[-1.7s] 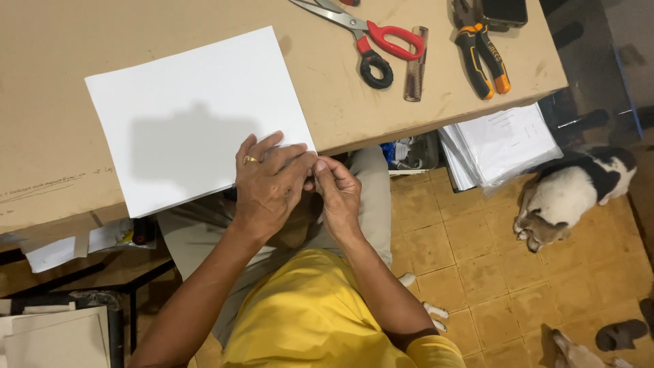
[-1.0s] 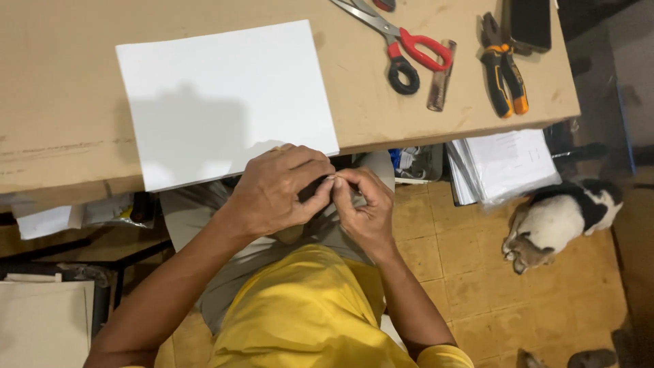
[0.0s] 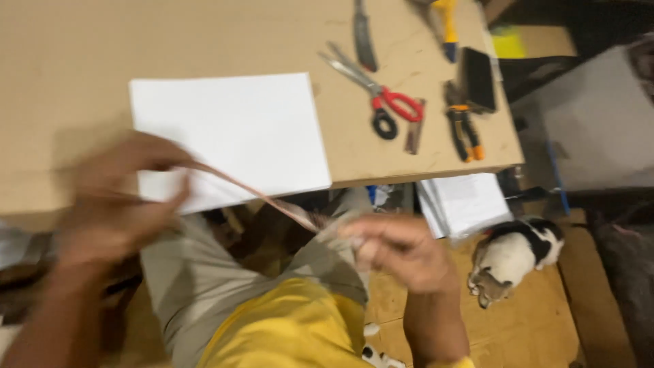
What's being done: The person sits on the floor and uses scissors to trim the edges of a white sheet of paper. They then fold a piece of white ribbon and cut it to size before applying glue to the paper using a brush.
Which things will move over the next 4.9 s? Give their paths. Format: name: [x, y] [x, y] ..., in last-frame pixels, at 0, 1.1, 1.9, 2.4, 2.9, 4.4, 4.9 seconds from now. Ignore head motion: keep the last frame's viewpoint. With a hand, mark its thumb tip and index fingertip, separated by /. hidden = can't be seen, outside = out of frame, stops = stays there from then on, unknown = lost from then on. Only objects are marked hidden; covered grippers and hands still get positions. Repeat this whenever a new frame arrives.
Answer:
red and black scissors: [377, 94] [391, 131] [258, 220] [254, 224] [255, 222] [320, 187] [377, 123]
long white ribbon with orange edge: [268, 200] [257, 58] [252, 81] [253, 87] [254, 86] [261, 91] [261, 91]
small white ribbon snippet: hidden hidden hidden hidden hidden [220, 168] [254, 187]
left hand: [195, 175]/[194, 164] [217, 158]/[223, 155] [215, 176]/[223, 180] [217, 182]/[225, 187] [215, 180]/[224, 185] [214, 170]/[222, 179] [238, 192]/[250, 191]
right hand: [359, 242]/[345, 225] [403, 155]/[402, 131] [281, 267]/[271, 258] [274, 272]/[268, 261] [274, 269]/[270, 261] [317, 219]/[316, 210] [387, 158]/[390, 147]

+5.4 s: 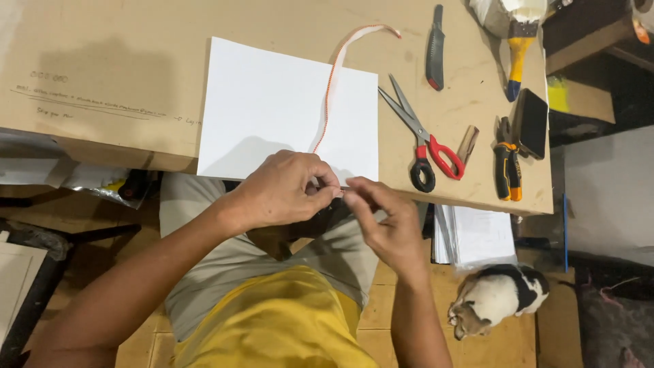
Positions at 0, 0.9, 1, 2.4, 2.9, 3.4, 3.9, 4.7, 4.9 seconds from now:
long white ribbon with orange edge: [332, 77] [332, 77] [332, 77] [332, 77] [332, 77] [332, 77] [332, 77] [324, 84] [316, 87]
small white ribbon snippet: [341, 190] [367, 212] [374, 209] [379, 181] [378, 182] [378, 183] [379, 190] hidden hidden
left hand: [330, 191]/[332, 198] [352, 210]/[362, 198] [353, 198]/[368, 186] [370, 182]/[376, 183] [372, 181]/[378, 184] [371, 184]/[375, 186] [339, 183]/[345, 171] [284, 177]/[293, 167] [272, 173]/[278, 159]
right hand: [344, 197]/[342, 185] [369, 216]/[367, 210] [377, 213]/[374, 207] [382, 184]/[382, 178] [383, 185]/[383, 177] [381, 186]/[383, 179] [387, 194]/[386, 190] [306, 184]/[305, 186] [283, 173]/[278, 173]

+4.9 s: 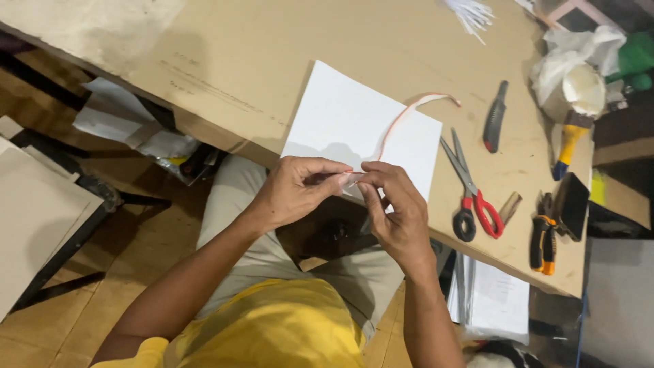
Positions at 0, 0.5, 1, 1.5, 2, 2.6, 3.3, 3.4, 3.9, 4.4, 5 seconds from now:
red and black scissors: [471, 189] [471, 189] [471, 189] [471, 189] [471, 189] [471, 189] [472, 196] [471, 208] [456, 262] [370, 253] [367, 246]
left hand: [344, 181]/[352, 172] [344, 180]/[355, 170] [348, 181]/[356, 172] [351, 172]/[358, 170] [351, 175]/[360, 174] [357, 203]/[364, 186] [363, 185]/[369, 185] [369, 186]/[374, 186] [377, 182]/[379, 185] [381, 194]/[383, 195] [373, 195]/[376, 200]
right hand: [361, 183]/[357, 182] [355, 177]/[354, 173] [356, 179]/[354, 173] [360, 183]/[361, 169] [363, 179]/[360, 178] [367, 189]/[365, 194] [473, 229]/[483, 215] [465, 241]/[483, 224] [423, 283]/[425, 280] [357, 298]/[348, 287] [351, 281]/[346, 274]

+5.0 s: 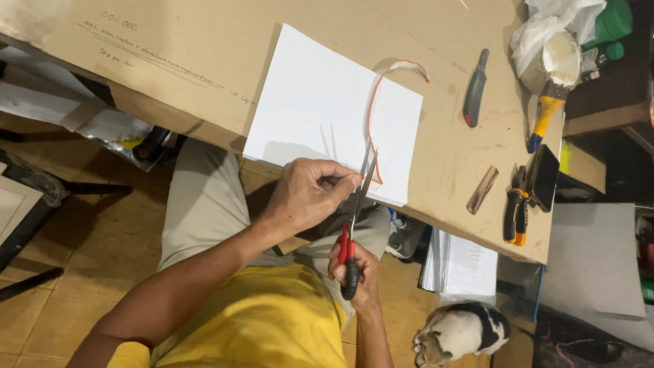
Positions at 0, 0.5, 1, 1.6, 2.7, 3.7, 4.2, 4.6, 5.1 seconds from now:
red and black scissors: [350, 229] [351, 226] [347, 227] [474, 209] [461, 185] [482, 181] [491, 187] [486, 183] [486, 183]
yellow-handled glue brush: [547, 109] [547, 109] [547, 109] [547, 109] [547, 109] [547, 109] [547, 109] [547, 109] [601, 92]
small white ribbon snippet: hidden hidden [358, 183] [384, 207] hidden hidden [449, 194] stops
left hand: [358, 179]/[360, 184] [360, 178]/[362, 185] [355, 176]/[358, 182] [378, 193]/[371, 198] unknown
right hand: [337, 269]/[330, 260] [333, 268]/[330, 267] [327, 261]/[329, 267] [441, 231]/[461, 228] [449, 224]/[460, 222] [475, 203]/[482, 196] [484, 210]/[494, 209] [564, 144]/[544, 145] [605, 89]/[588, 93]

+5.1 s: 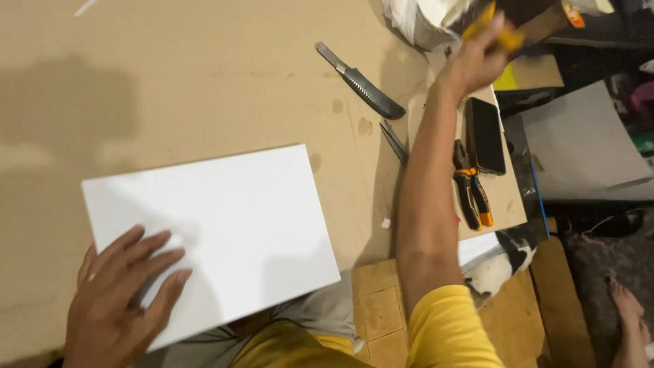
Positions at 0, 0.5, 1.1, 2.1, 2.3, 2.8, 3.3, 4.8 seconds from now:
stack of white paper: [213, 240] [205, 245] [204, 243] [216, 240] [220, 254] [232, 264] [237, 275] [230, 269]
yellow-handled glue brush: [495, 29] [455, 1] hidden [451, 236] [431, 275] outside outside [442, 351]
left hand: [184, 280]/[178, 258] [189, 285]/[189, 252] [193, 278]/[182, 232] [231, 209]/[222, 173] [245, 247]/[228, 199] [256, 337]/[256, 310] [252, 356]/[258, 325] outside/[170, 337]
right hand: [496, 25]/[482, 31] outside outside/[506, 6] [477, 232]/[444, 219] [457, 272]/[430, 259] outside outside [449, 365]/[449, 340]

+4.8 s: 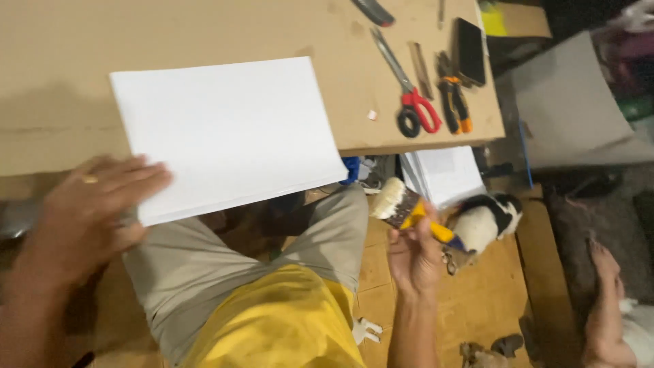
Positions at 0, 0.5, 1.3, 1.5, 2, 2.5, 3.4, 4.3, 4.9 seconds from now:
stack of white paper: [227, 138] [259, 121] [260, 121] [257, 124] [261, 129] [259, 129] [260, 133] [267, 132] [270, 135]
yellow-handled glue brush: [417, 216] [343, 223] [297, 245] [300, 271] [286, 279] [306, 278] [377, 230] [387, 187] [414, 184]
left hand: [150, 218]/[173, 171] [220, 195]/[227, 173] [226, 198]/[234, 179] [228, 200]/[235, 182] [230, 201]/[239, 186] [223, 203]/[239, 187] [233, 208]/[249, 189] [219, 206]/[227, 189] [219, 207]/[231, 192]
right hand: [422, 220]/[424, 206] [327, 230]/[334, 228] [278, 254]/[283, 247] [294, 274]/[291, 264] [283, 279]/[281, 280] [297, 287]/[292, 278] [372, 242]/[378, 226] [387, 189]/[394, 176] [423, 181]/[421, 177]

